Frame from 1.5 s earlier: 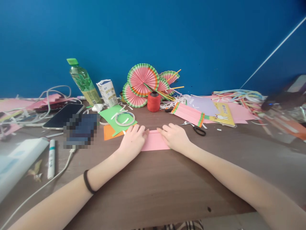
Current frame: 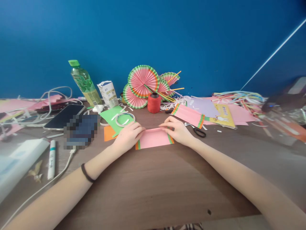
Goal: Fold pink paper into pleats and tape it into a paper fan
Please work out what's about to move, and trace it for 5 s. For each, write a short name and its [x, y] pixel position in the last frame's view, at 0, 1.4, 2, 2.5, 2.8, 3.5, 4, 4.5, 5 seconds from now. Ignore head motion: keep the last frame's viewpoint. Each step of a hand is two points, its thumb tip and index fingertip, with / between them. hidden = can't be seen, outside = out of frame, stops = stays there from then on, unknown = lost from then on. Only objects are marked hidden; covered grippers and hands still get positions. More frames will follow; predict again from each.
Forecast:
pink paper with green and orange edges: [154, 138] [154, 131] stops
left hand: [143, 131]/[145, 131] [141, 133]/[142, 135] [142, 135]/[142, 137] [141, 136]/[142, 137] [140, 136]/[148, 135] [140, 137]/[155, 138] [137, 136]/[149, 137] [140, 135]/[145, 138] [141, 134]/[141, 134]
right hand: [163, 128]/[159, 129] [165, 132]/[164, 133] [166, 135]/[168, 134] [166, 135]/[168, 135] [165, 135]/[162, 134] [167, 135]/[154, 139] [165, 135]/[157, 135] [166, 135]/[158, 136] [171, 135]/[163, 135]

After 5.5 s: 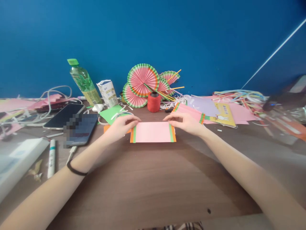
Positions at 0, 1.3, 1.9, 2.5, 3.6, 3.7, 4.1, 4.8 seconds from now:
pink paper with green and orange edges: [153, 132] [153, 138] stops
left hand: [138, 122]/[140, 123] [135, 131]/[140, 132] [135, 132]/[137, 135] [138, 133]/[139, 137] [141, 139]/[148, 132] [141, 140]/[149, 132] [140, 138]/[148, 132] [143, 133]/[144, 133]
right hand: [170, 123]/[164, 121] [168, 130]/[163, 132] [169, 130]/[166, 133] [169, 132]/[166, 135] [163, 137]/[156, 132] [164, 138]/[156, 132] [167, 138]/[161, 138] [165, 132]/[160, 130]

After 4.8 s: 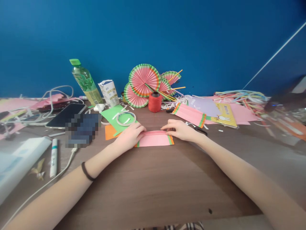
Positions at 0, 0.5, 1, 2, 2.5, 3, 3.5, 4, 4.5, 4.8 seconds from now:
pink paper with green and orange edges: [154, 139] [156, 140] [156, 139] [156, 131] stops
right hand: [166, 132]/[161, 130] [165, 133]/[163, 133] [167, 131]/[166, 131] [168, 132]/[168, 134] [168, 131]/[168, 132] stops

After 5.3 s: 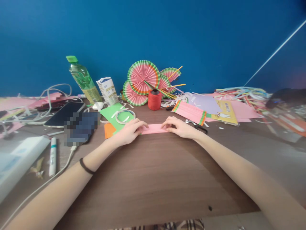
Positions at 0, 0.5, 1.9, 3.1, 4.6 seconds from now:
pink paper with green and orange edges: [155, 128] [155, 129] [157, 132] [155, 136] [154, 136]
left hand: [141, 130]/[147, 128] [140, 132]/[155, 133] [143, 128]/[144, 129] [140, 133]/[143, 133] [138, 132]/[140, 135]
right hand: [166, 129]/[161, 129] [168, 129]/[156, 134] [168, 123]/[164, 123] [167, 130]/[164, 133] [170, 130]/[167, 133]

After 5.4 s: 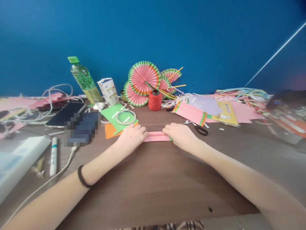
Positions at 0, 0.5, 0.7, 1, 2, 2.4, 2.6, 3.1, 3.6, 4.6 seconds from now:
pink paper with green and orange edges: [155, 136] [155, 137] [155, 137] [155, 137] [155, 137] [156, 140] [156, 138] [156, 127] [156, 133] [156, 132]
left hand: [140, 134]/[141, 138] [136, 143]/[140, 145] [142, 141]/[150, 134] [143, 140]/[151, 132] [143, 134]/[142, 134] [145, 136]/[148, 137] [146, 136]/[148, 138] [142, 128]/[140, 129] [142, 136]/[148, 135] [146, 131]/[148, 132]
right hand: [171, 134]/[168, 136] [171, 140]/[168, 142] [168, 140]/[163, 137] [166, 142]/[156, 134] [169, 133]/[169, 134] [168, 135]/[166, 130] [169, 135]/[167, 133] [170, 127]/[169, 129] [171, 136]/[165, 134] [167, 130]/[163, 131]

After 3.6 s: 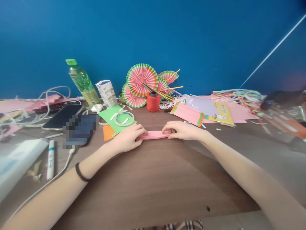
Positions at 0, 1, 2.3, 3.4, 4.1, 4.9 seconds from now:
left hand: [141, 138]/[146, 136] [145, 132]/[146, 134] [143, 133]/[148, 134] [144, 131]/[144, 134] [141, 132]/[142, 134] [138, 134]/[139, 138]
right hand: [169, 137]/[163, 135] [165, 131]/[162, 132] [165, 132]/[163, 133] [165, 130]/[163, 132] [166, 131]/[164, 134] [170, 131]/[165, 135]

